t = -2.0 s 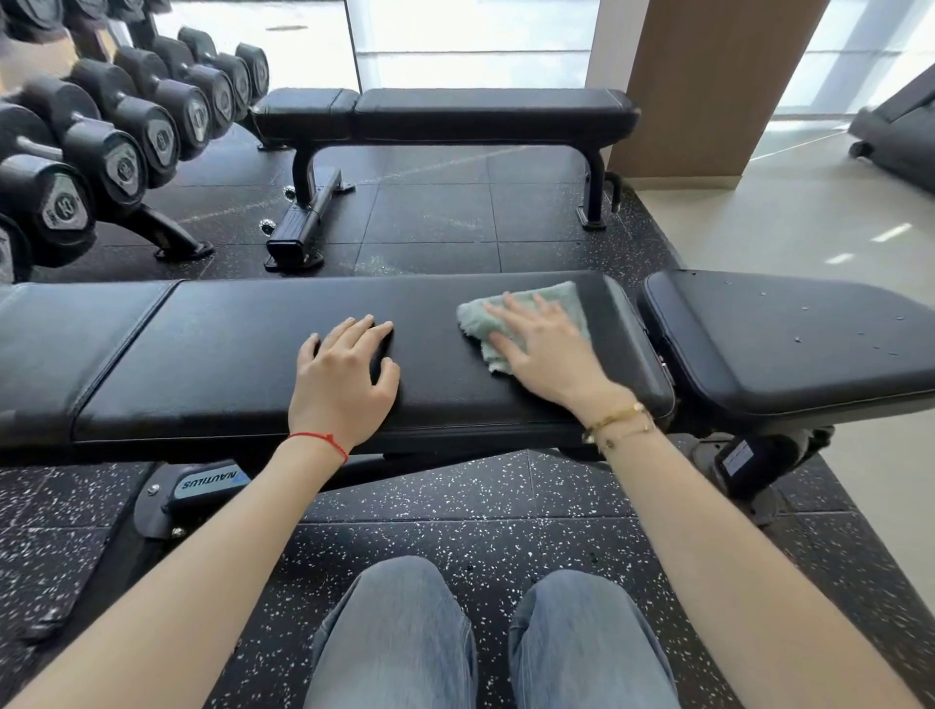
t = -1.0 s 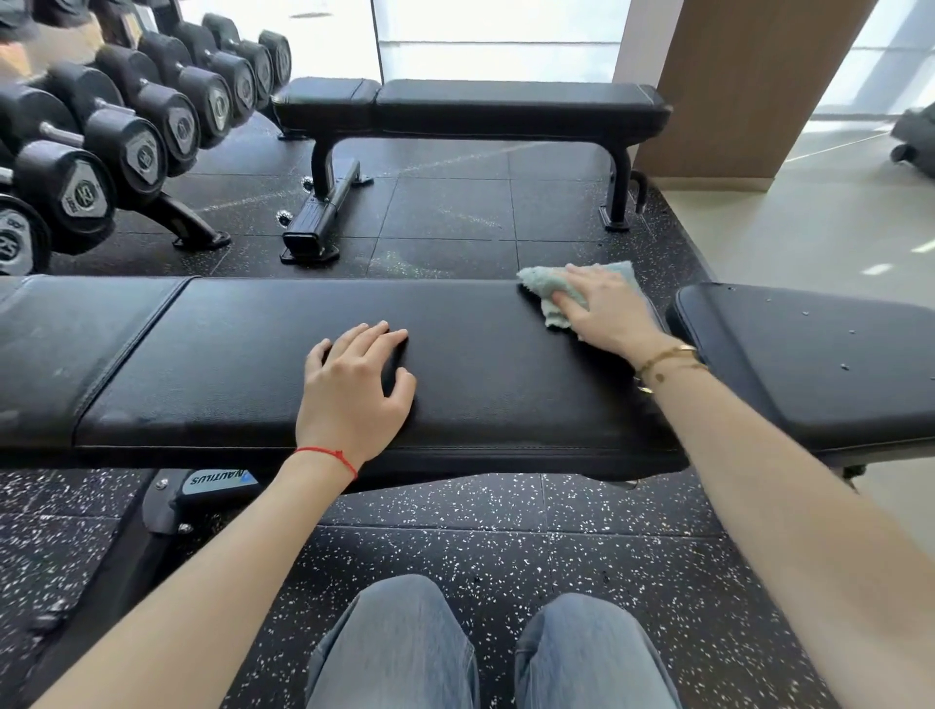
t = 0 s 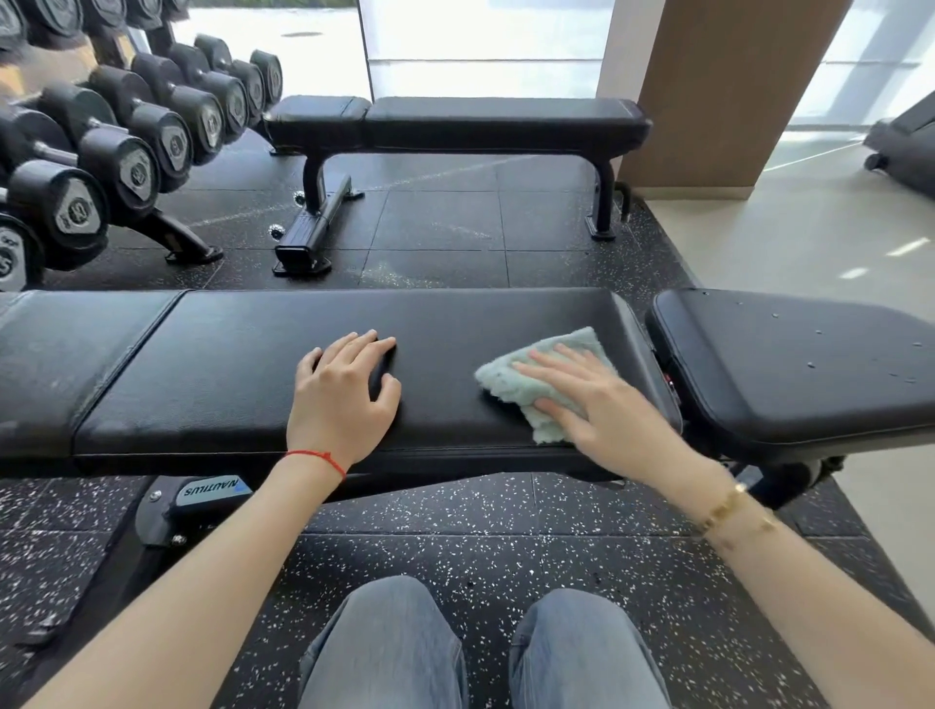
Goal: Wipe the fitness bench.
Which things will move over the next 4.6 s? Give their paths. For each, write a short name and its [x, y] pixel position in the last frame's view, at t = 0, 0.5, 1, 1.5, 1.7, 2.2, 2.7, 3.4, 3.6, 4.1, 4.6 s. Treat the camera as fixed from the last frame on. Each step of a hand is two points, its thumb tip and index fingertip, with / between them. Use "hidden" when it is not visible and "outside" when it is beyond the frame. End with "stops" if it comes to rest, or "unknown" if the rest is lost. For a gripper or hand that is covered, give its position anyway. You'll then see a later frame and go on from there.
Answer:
light green cleaning cloth: [546, 379] [504, 366] [548, 340] [580, 310] [532, 292] [553, 310] [547, 372] [591, 340] [574, 301] [508, 291] [565, 294]
right hand: [539, 400]/[516, 358] [483, 388]/[467, 347] [525, 355]/[515, 320] [565, 315]/[559, 289] [504, 298]/[499, 278] [539, 323]/[526, 294] [539, 389]/[519, 350] [579, 348]/[568, 315] [547, 304]/[548, 278] [481, 296]/[476, 280] [549, 304]/[543, 279]

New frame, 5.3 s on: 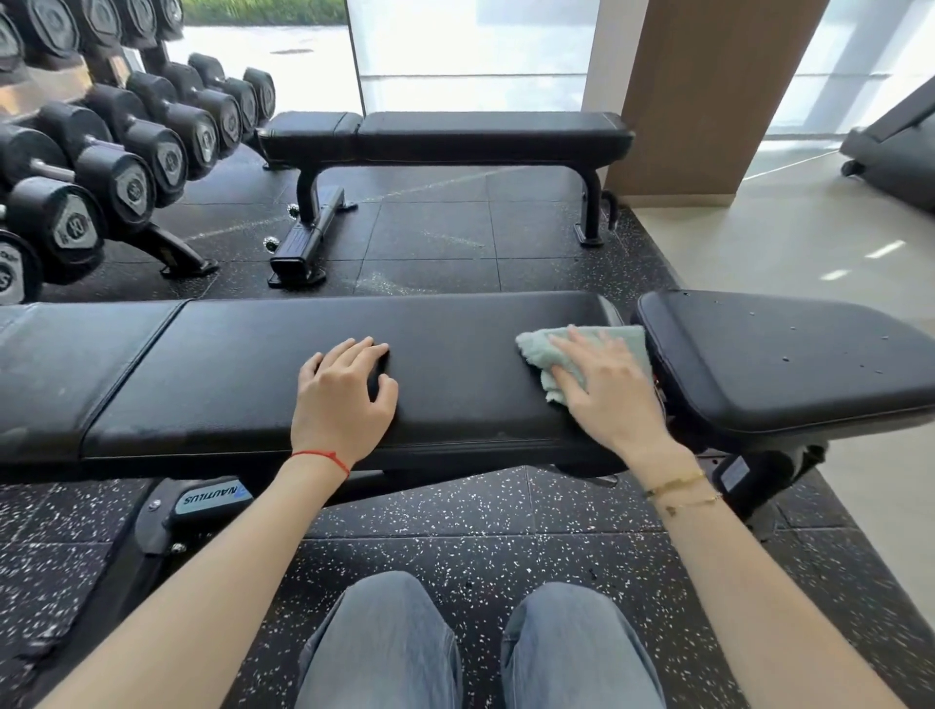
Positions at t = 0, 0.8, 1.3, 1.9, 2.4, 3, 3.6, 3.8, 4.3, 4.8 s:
light green cleaning cloth: [583, 358] [555, 362] [481, 294] [503, 336] [545, 334] [578, 354] [752, 386] [722, 335] [750, 348] [721, 348]
left hand: [382, 378]/[382, 352] [380, 378]/[382, 352] [381, 373]/[383, 353] [381, 373]/[383, 355] [377, 375]/[380, 360] [384, 385]/[383, 362] [617, 378]/[602, 349] [622, 379]/[601, 357] [619, 377]/[604, 350] [609, 377]/[599, 356]
right hand: [555, 367]/[555, 337] [542, 382]/[529, 344] [456, 293]/[454, 292] [476, 357]/[464, 324] [516, 339]/[514, 312] [561, 367]/[552, 339] [739, 407]/[716, 363] [704, 343]/[689, 313] [739, 363]/[717, 328] [707, 367]/[682, 335]

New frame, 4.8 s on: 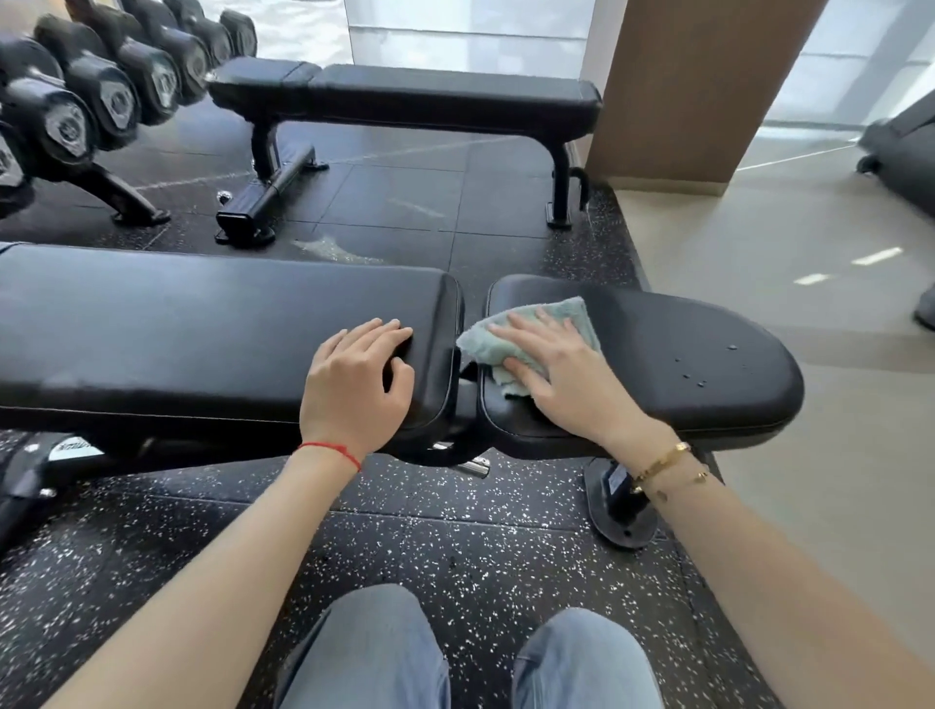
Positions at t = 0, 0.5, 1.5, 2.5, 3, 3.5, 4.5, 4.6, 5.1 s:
light green cleaning cloth: [529, 341] [551, 310] [626, 378] [671, 328] [672, 372] [578, 302] [533, 374] [534, 368] [524, 299]
left hand: [395, 361]/[404, 337] [398, 358]/[406, 339] [405, 363]/[406, 339] [411, 366]/[407, 344] stops
right hand: [509, 359]/[493, 322] [522, 321]/[516, 293] [606, 394]/[597, 348] [642, 328]/[642, 298] [647, 380]/[646, 341] [547, 311]/[543, 283] [505, 397]/[488, 371] [520, 385]/[504, 353] [492, 311]/[488, 296]

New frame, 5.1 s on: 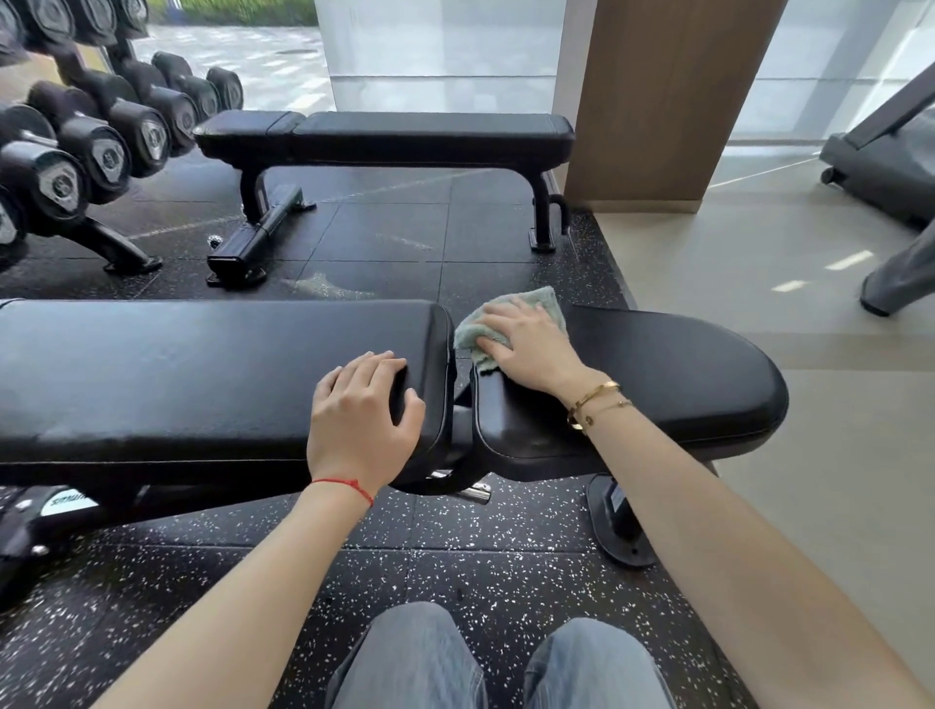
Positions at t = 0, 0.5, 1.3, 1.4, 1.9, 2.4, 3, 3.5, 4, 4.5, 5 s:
light green cleaning cloth: [511, 323] [581, 345] [642, 379] [657, 401] [652, 320] [601, 349] [530, 369] [573, 322] [546, 376] [570, 315] [596, 326]
right hand: [481, 337]/[476, 322] [551, 350]/[548, 322] [609, 391]/[604, 356] [635, 409]/[627, 368] [623, 316]/[621, 301] [584, 355]/[575, 324] [501, 388]/[484, 359] [540, 322]/[537, 300] [529, 388]/[514, 355] [545, 316]/[542, 295] [565, 330]/[562, 302]

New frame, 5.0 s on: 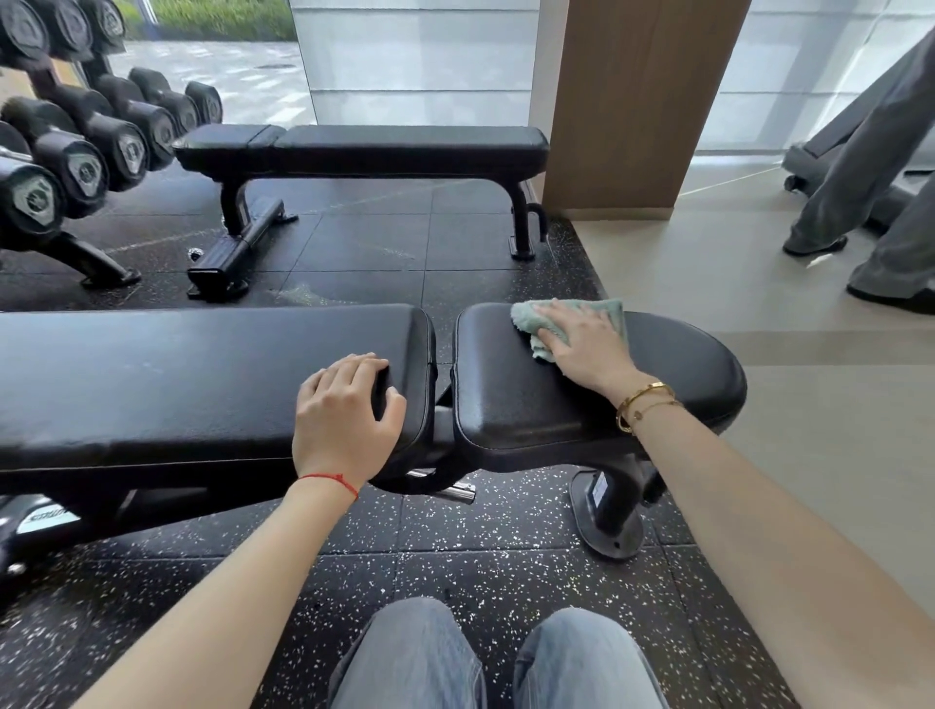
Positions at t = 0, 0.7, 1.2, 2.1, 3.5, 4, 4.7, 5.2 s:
light green cleaning cloth: [568, 325] [587, 345] [576, 396] [661, 353] [508, 376] [521, 338] [584, 324] [642, 357]
right hand: [539, 328]/[536, 303] [559, 345]/[561, 320] [555, 406]/[547, 368] [634, 356]/[640, 331] [481, 393]/[468, 359] [491, 347]/[489, 318] [552, 324]/[552, 300] [622, 369]/[615, 338]

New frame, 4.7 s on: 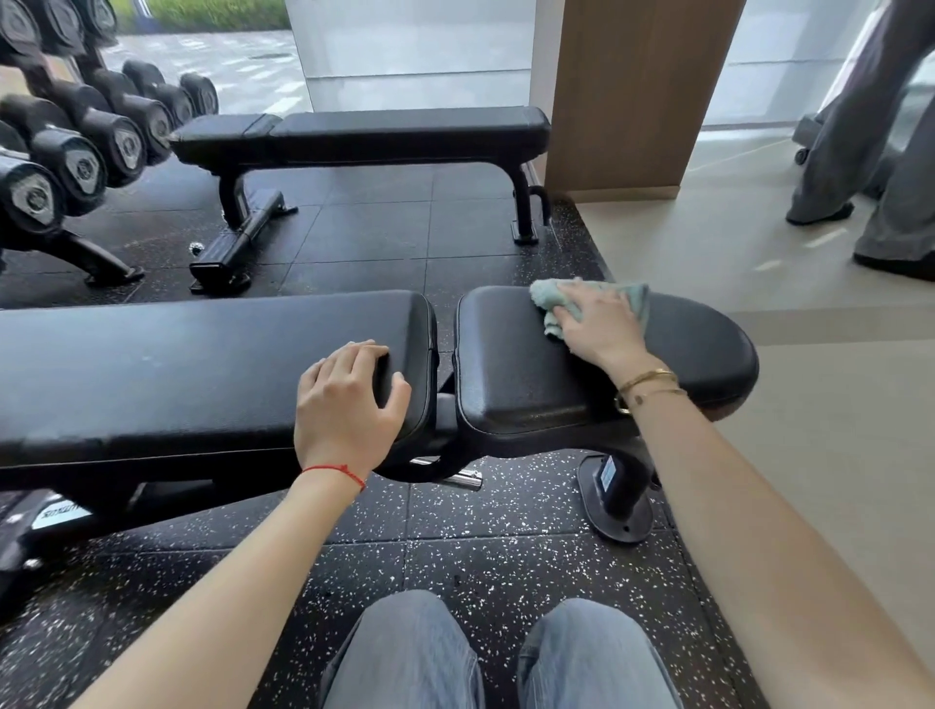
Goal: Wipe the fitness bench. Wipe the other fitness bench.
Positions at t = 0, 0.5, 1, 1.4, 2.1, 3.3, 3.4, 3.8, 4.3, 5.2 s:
light green cleaning cloth: [589, 306] [649, 337] [513, 327] [492, 311] [492, 349] hidden hidden hidden hidden outside
right hand: [556, 306]/[556, 282] [629, 349]/[621, 318] [487, 345]/[475, 318] [471, 315]/[463, 300] [478, 365]/[477, 331] unknown

